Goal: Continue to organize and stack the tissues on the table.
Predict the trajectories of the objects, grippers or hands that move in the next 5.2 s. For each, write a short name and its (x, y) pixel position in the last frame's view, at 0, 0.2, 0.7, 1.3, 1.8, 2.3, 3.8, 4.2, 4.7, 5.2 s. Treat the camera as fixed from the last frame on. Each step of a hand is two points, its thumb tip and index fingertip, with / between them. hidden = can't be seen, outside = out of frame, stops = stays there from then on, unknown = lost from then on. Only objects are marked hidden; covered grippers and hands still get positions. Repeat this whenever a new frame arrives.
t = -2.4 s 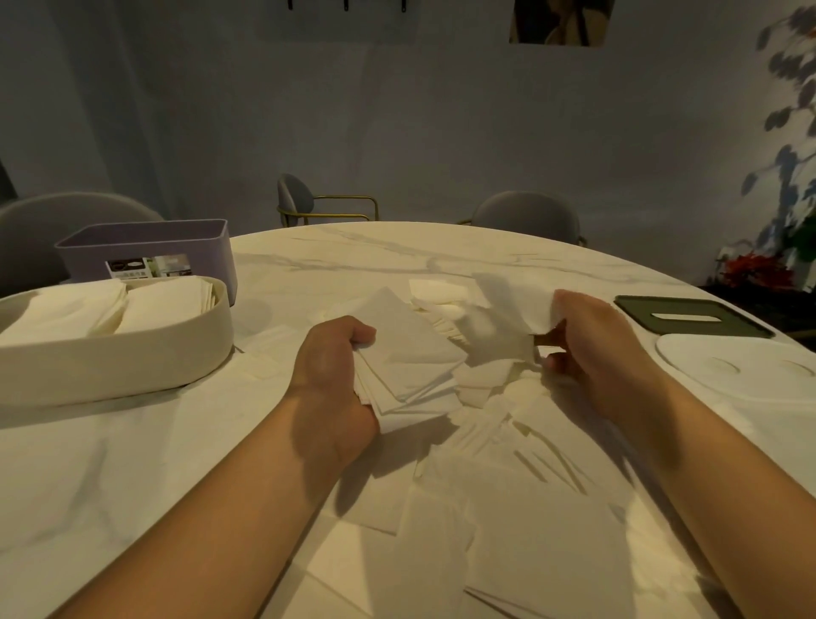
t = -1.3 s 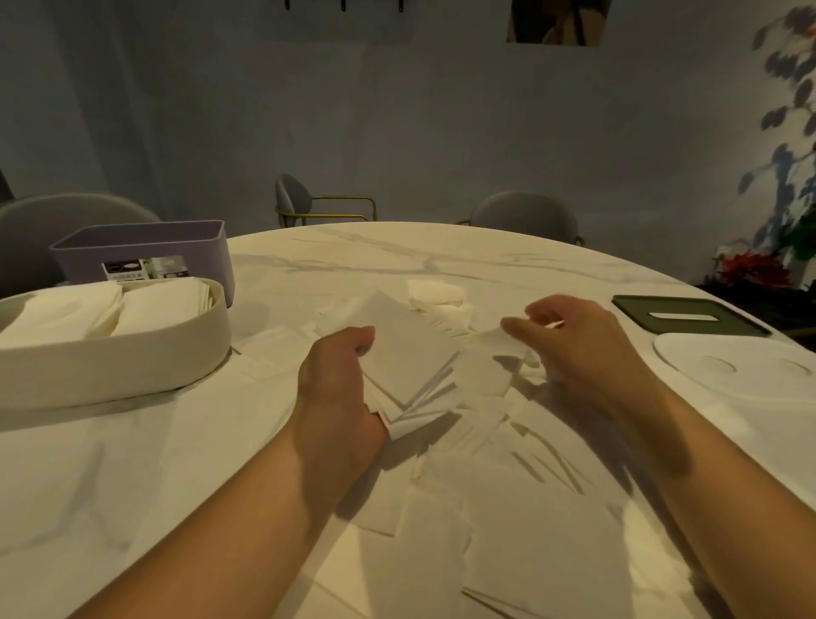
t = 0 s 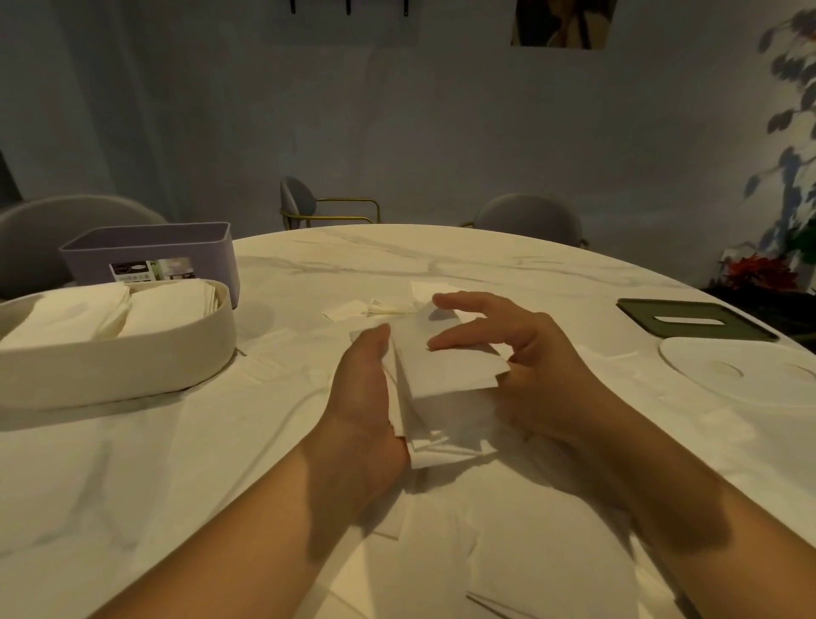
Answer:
stack of white tissues: (440, 415) (440, 399) (422, 370) (411, 368) (415, 374) (445, 408) (435, 349) (443, 352) (432, 356) (431, 355)
folded white tissue: hidden hidden (514, 365) (543, 317) (553, 320) (443, 335) hidden hidden hidden hidden
left hand: (400, 327)/(443, 332) (414, 326)/(438, 331) (402, 336)/(408, 331) (391, 342)/(394, 333) (394, 344)/(398, 331) (421, 349)/(444, 338) (427, 328)/(385, 263) (423, 331)/(384, 268) (386, 285)/(396, 283) (377, 317)/(393, 318)
right hand: (446, 367)/(427, 340) (447, 368)/(415, 355) (502, 337)/(499, 310) (556, 320)/(554, 323) (559, 305)/(557, 315) (452, 345)/(429, 323) (463, 310)/(470, 282) (489, 323)/(484, 329) (448, 335)/(446, 309) (465, 315)/(467, 312)

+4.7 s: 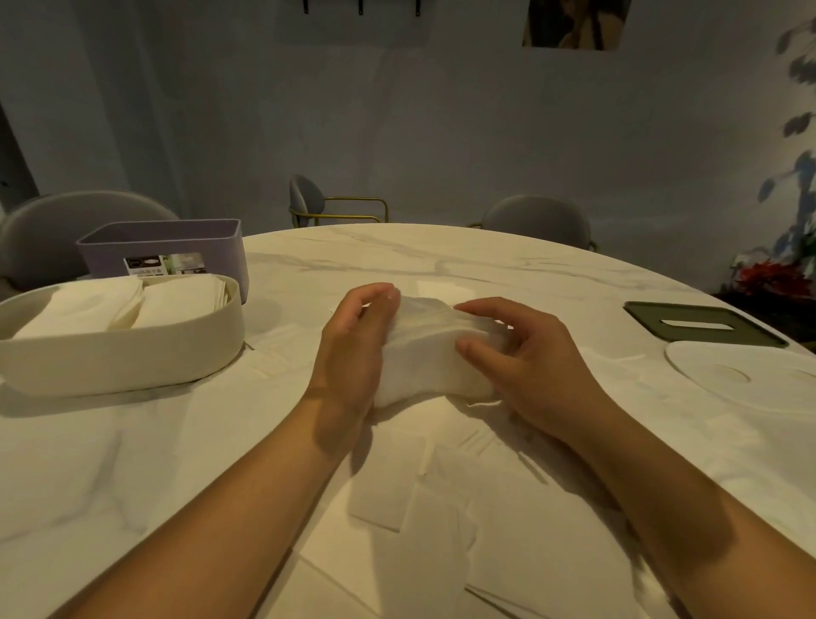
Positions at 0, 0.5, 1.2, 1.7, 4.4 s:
stack of white tissues: (437, 354) (436, 353) (434, 350) (436, 345) (479, 383)
left hand: (394, 283)/(403, 281) (384, 314)/(400, 316) (405, 335)/(383, 268) (414, 330)/(397, 292) (443, 391)/(443, 353)
right hand: (454, 334)/(452, 308) (470, 315)/(473, 312) (468, 320)/(475, 284) (482, 343)/(491, 283) (475, 352)/(472, 355)

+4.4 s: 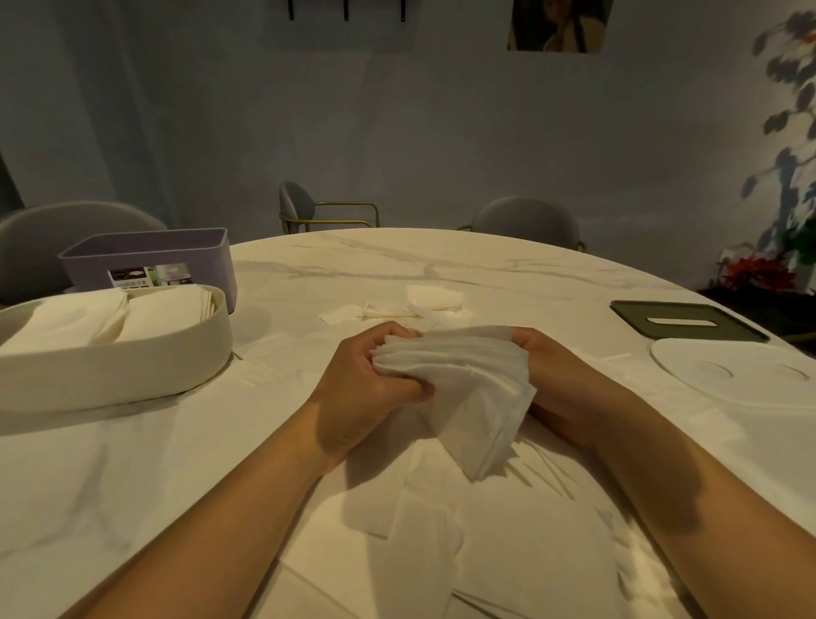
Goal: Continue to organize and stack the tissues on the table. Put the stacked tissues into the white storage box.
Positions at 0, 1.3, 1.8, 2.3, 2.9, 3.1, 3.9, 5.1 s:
stack of white tissues: (465, 387) (432, 339) (429, 391) (301, 342) (101, 249) (133, 280) (157, 313) (162, 305)
left hand: (430, 396)/(428, 358) (419, 348)/(391, 288) (431, 345)/(452, 337) (288, 283)/(289, 262) (90, 246)/(95, 252) (114, 278)/(117, 273) (148, 338)/(172, 309) (375, 346)/(380, 339)
right hand: (461, 356)/(456, 359) (465, 314)/(482, 276) (433, 326)/(450, 298) (292, 291)/(302, 293) (100, 245)/(132, 247) (143, 290)/(169, 260) (165, 332)/(171, 301) (500, 379)/(498, 355)

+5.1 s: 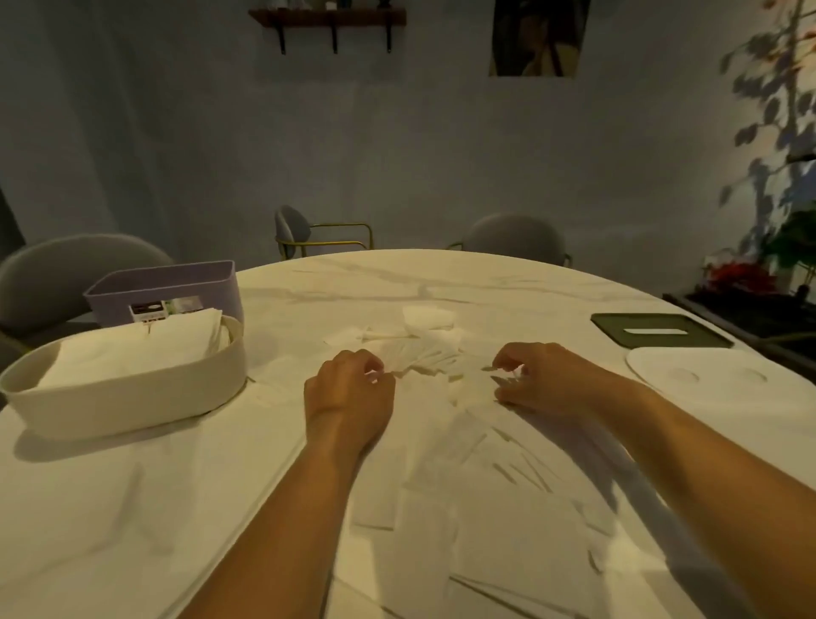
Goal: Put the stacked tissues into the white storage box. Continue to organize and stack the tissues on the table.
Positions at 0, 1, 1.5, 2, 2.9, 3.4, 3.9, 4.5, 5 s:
stack of white tissues: (507, 375) (549, 315) (439, 380) (441, 383) (456, 381) (439, 368) (438, 370) (439, 367) (481, 403)
folded white tissue: hidden hidden (534, 372) (533, 365) (480, 334) (435, 363) hidden hidden hidden
folded white tissue: hidden hidden hidden hidden hidden (536, 426) (557, 428) (561, 370) (475, 361)
left hand: (376, 367)/(380, 360) (426, 331)/(426, 340) (416, 349)/(444, 346) (417, 347)/(448, 344) (421, 314)/(472, 328) (422, 352)/(435, 345) (419, 353)/(430, 347) (417, 352)/(432, 346) (454, 369)/(465, 363)
right hand: (489, 392)/(486, 370) (530, 327)/(545, 307) (514, 336)/(516, 320) (529, 380)/(542, 390) (484, 334)/(480, 321) (504, 419)/(478, 350) (529, 436)/(511, 396) (556, 344)/(559, 337) (478, 369)/(472, 345)

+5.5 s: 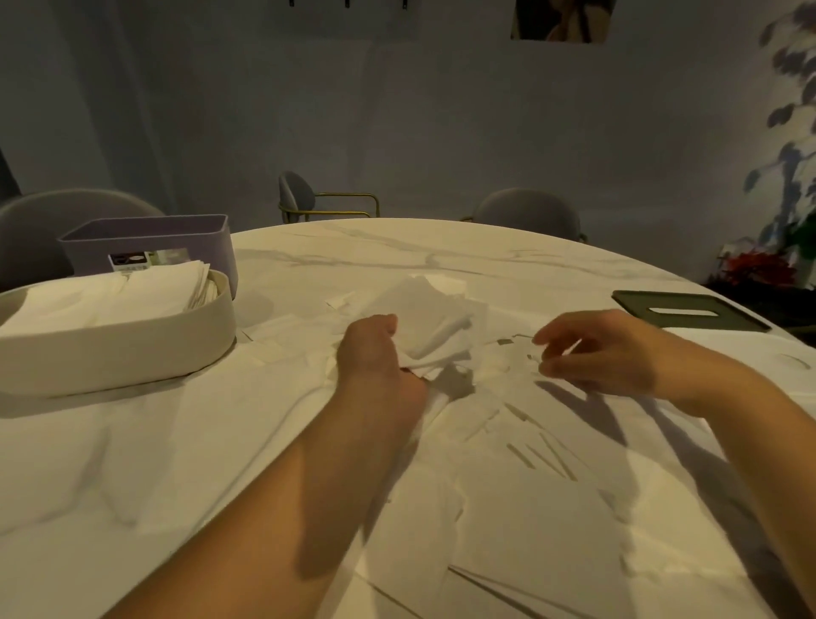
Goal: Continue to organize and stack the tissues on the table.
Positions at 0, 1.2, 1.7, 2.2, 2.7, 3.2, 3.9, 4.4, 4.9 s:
stack of white tissues: (430, 329) (423, 333) (448, 344) (496, 380) (484, 360) (390, 329) (439, 340) (461, 354) (467, 359)
folded white tissue: (548, 389) (555, 376) (604, 312) (479, 317) (472, 324) hidden hidden hidden hidden
folded white tissue: hidden hidden hidden hidden hidden (507, 341) (579, 292) (527, 318) (515, 335)
left hand: (411, 317)/(422, 316) (404, 325)/(408, 316) (433, 332)/(437, 322) (468, 344)/(492, 320) (435, 305)/(482, 302) (385, 316)/(389, 313) (433, 326)/(440, 323) (449, 330)/(452, 328) (458, 342)/(460, 334)
right hand: (531, 363)/(524, 349) (549, 346)/(537, 338) (623, 307)/(620, 306) (482, 339)/(488, 320) (489, 339)/(492, 271) (516, 371)/(513, 334) (568, 309)/(570, 318) (557, 290)/(530, 293) (516, 348)/(500, 349)

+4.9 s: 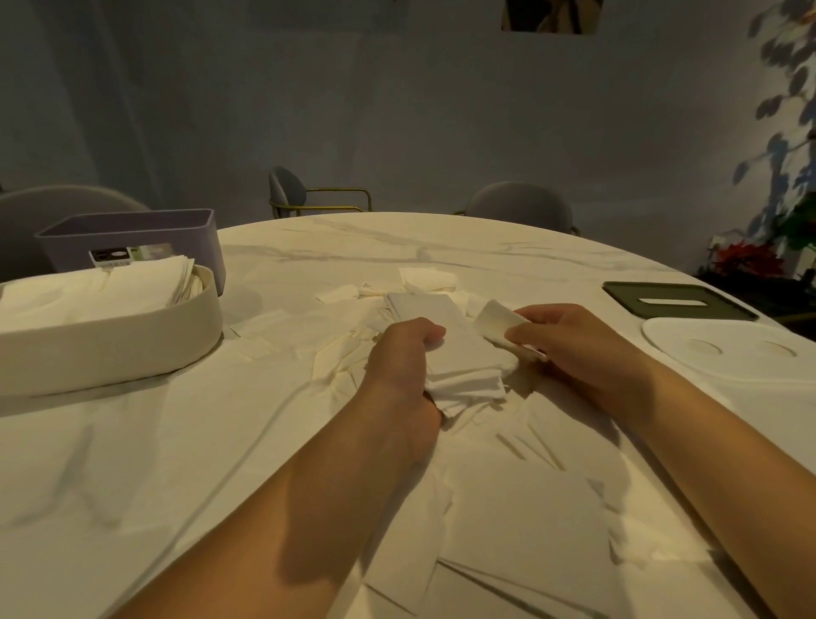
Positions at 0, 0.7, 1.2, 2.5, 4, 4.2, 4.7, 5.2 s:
stack of white tissues: (456, 351) (471, 342) (441, 316) (464, 328) (489, 354) (467, 319) (470, 344) (467, 349)
folded white tissue: (505, 327) (504, 257) (434, 301) hidden hidden hidden hidden hidden
left hand: (447, 334)/(450, 326) (428, 289)/(459, 297) (418, 299)/(423, 302) (460, 329)/(418, 263) (469, 360)/(487, 319) (452, 331)/(445, 297) (418, 279)/(430, 276) (402, 307)/(410, 313)
right hand: (506, 339)/(490, 341) (504, 280)/(497, 261) (493, 271)/(488, 259) (511, 283)/(503, 285) unknown

